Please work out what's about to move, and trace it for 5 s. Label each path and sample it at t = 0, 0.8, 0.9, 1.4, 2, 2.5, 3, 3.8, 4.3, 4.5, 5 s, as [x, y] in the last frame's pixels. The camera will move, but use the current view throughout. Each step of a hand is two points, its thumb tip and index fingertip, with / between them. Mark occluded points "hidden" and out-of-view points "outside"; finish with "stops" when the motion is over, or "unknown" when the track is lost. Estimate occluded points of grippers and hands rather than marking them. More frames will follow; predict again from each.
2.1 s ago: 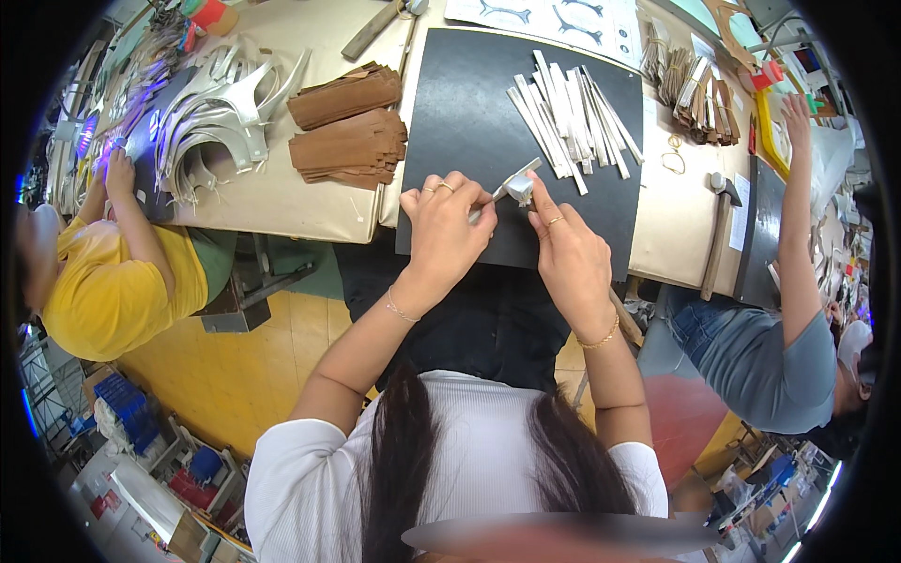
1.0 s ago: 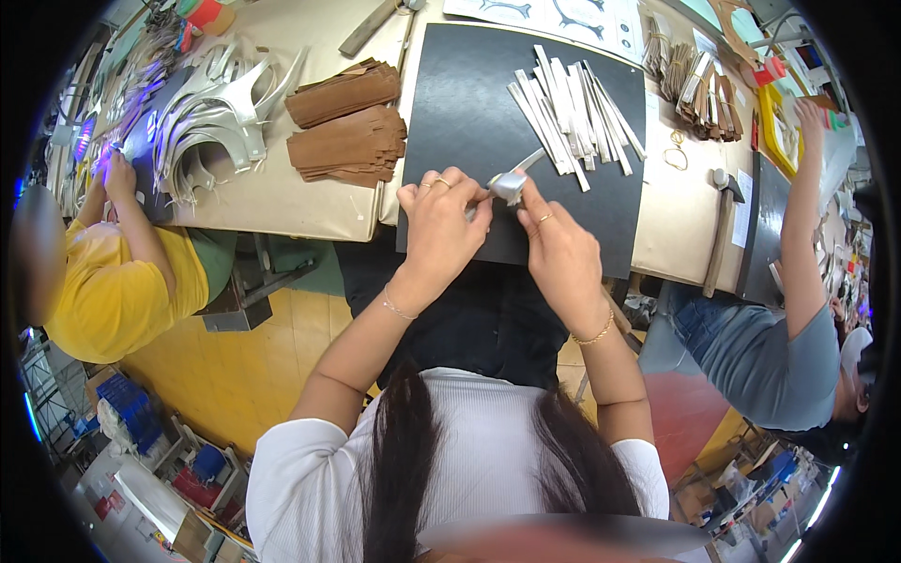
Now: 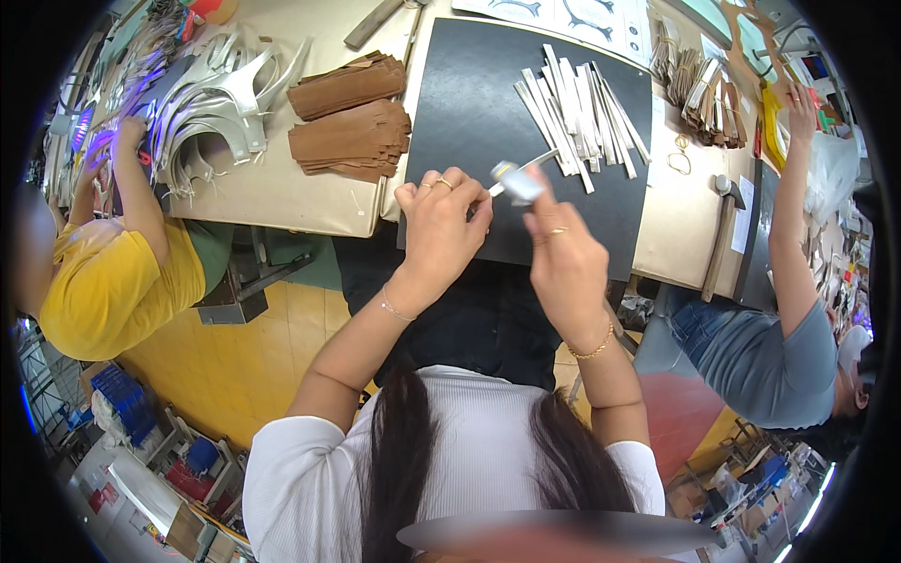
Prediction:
hammer with shiny head and wooden handle: [520, 184] [514, 192] [495, 200] [500, 193] [488, 208] [664, 226] [677, 235] stops
single silver leather strip: [528, 166] [519, 168] [517, 170] [516, 170] [516, 169] [495, 131] hidden hidden hidden hidden hidden
bunch of silver leather strips: [580, 115] [580, 115] [580, 115] [580, 115] [580, 115] [580, 115] [580, 115] [540, 91] [529, 101] [527, 110] [498, 137]
left hand: [485, 203]/[479, 203] [476, 210]/[471, 209] [473, 211]/[467, 209] [469, 217]/[463, 212] [458, 215]/[452, 200] [501, 144]/[491, 126] [489, 97]/[482, 106] [568, 89]/[556, 91] [553, 84]/[545, 92] [560, 114]/[546, 107] [528, 148]/[517, 137]
right hand: [528, 215]/[531, 164] [522, 222]/[524, 170] [512, 224]/[507, 175] [513, 224]/[508, 175] [511, 233]/[502, 183] [653, 242]/[669, 222] [633, 146]/[645, 134] [528, 133]/[549, 92] [506, 150]/[556, 102] [508, 151]/[550, 111] [518, 196]/[554, 119]

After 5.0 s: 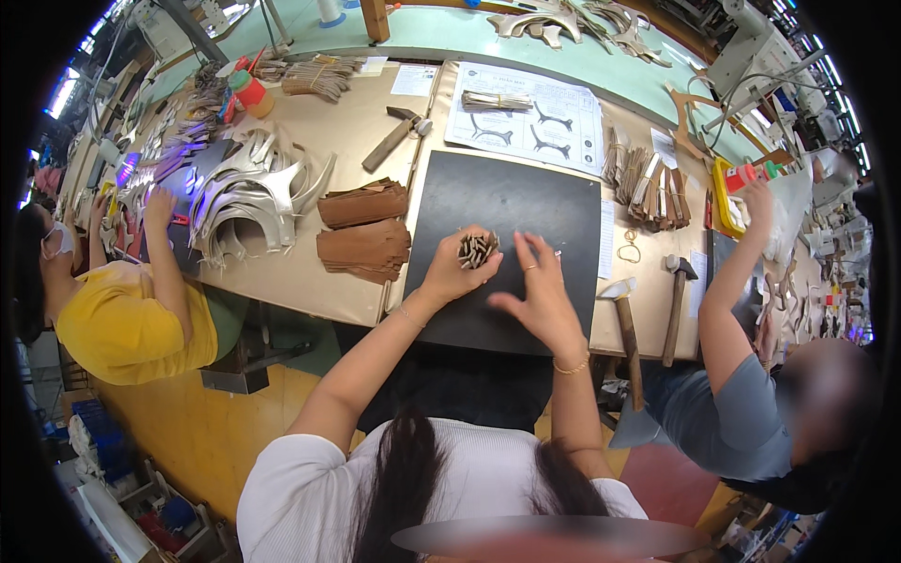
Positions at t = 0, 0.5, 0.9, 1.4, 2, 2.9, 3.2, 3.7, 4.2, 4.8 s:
bunch of silver leather strips: [476, 251] [475, 250] [459, 241] [464, 269] [484, 291] [456, 252] [479, 290] [409, 242] [495, 257] [441, 245]
yellowish rubber band: [629, 253] [629, 253] [623, 255] [568, 232] [461, 233] [515, 247] [486, 270] [468, 275] [518, 246] [477, 268]
left hand: [500, 258]/[492, 249] [498, 255]/[493, 249] [492, 252]/[476, 256] [493, 285]/[477, 287] [503, 317]/[494, 306] [493, 262]/[491, 256] [496, 314]/[493, 308] [441, 244]/[432, 245] [503, 287]/[486, 231] [470, 254]/[466, 237]
right hand: [493, 296]/[519, 233] [512, 261]/[519, 215] [637, 256]/[643, 257] [587, 252]/[591, 236] [469, 218]/[478, 207] [505, 262]/[504, 231] [472, 319]/[459, 241] [526, 344]/[496, 305] [543, 257]/[542, 208] [516, 312]/[505, 276]

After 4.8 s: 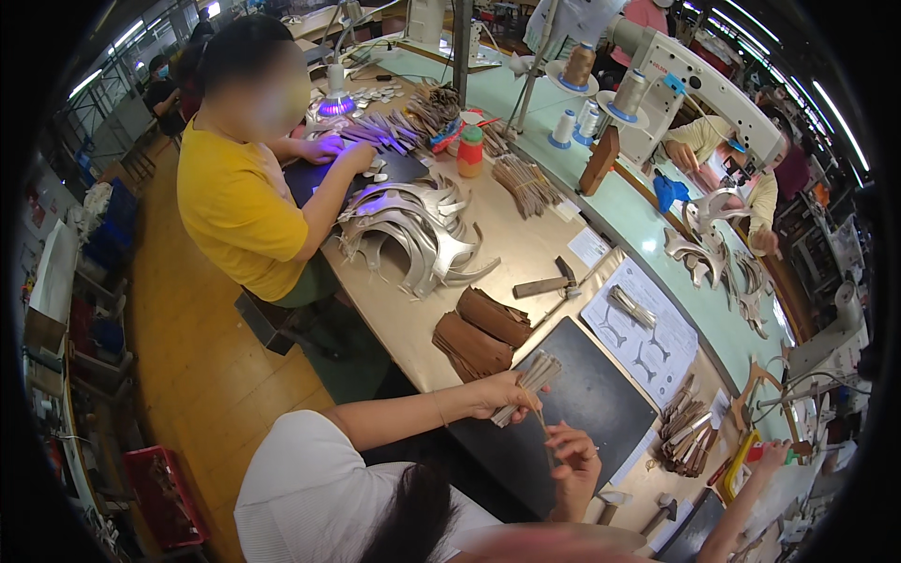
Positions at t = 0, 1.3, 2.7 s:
bunch of silver leather strips: [527, 387] [543, 402] hidden
left hand: [540, 407]/[543, 392] outside/[603, 557] outside
right hand: [555, 472]/[561, 442] [558, 427]/[566, 424] [552, 429]/[563, 419]

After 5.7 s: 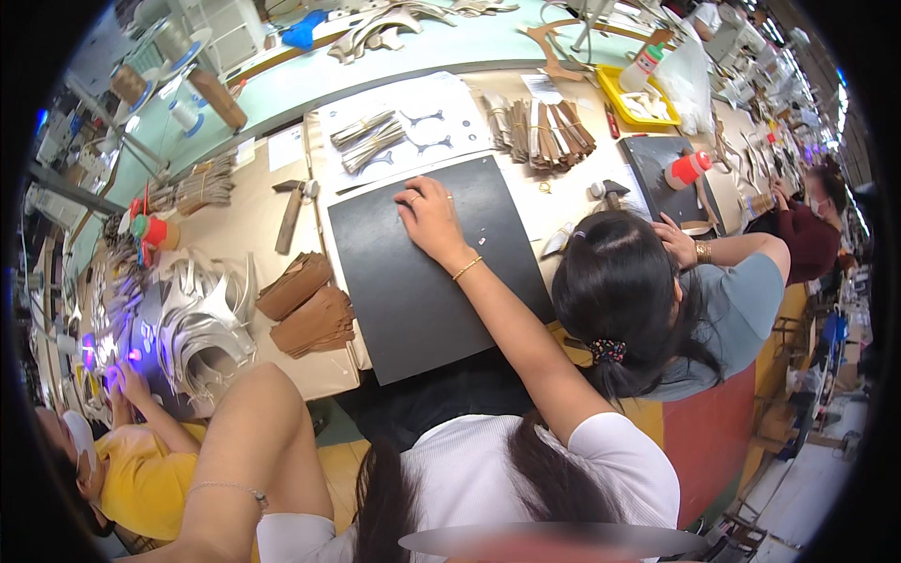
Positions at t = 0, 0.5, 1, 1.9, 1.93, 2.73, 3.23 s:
tied bundle of gray-brown strips: [518, 129] [518, 129] [518, 129] [511, 149] [510, 152] [467, 118] [467, 118]
right hand: [401, 208]/[400, 200] [405, 210]/[403, 200] [456, 134]/[458, 122] [490, 112]/[505, 102] [496, 115]/[510, 107] [476, 100]/[495, 87] [546, 385]/[545, 382]

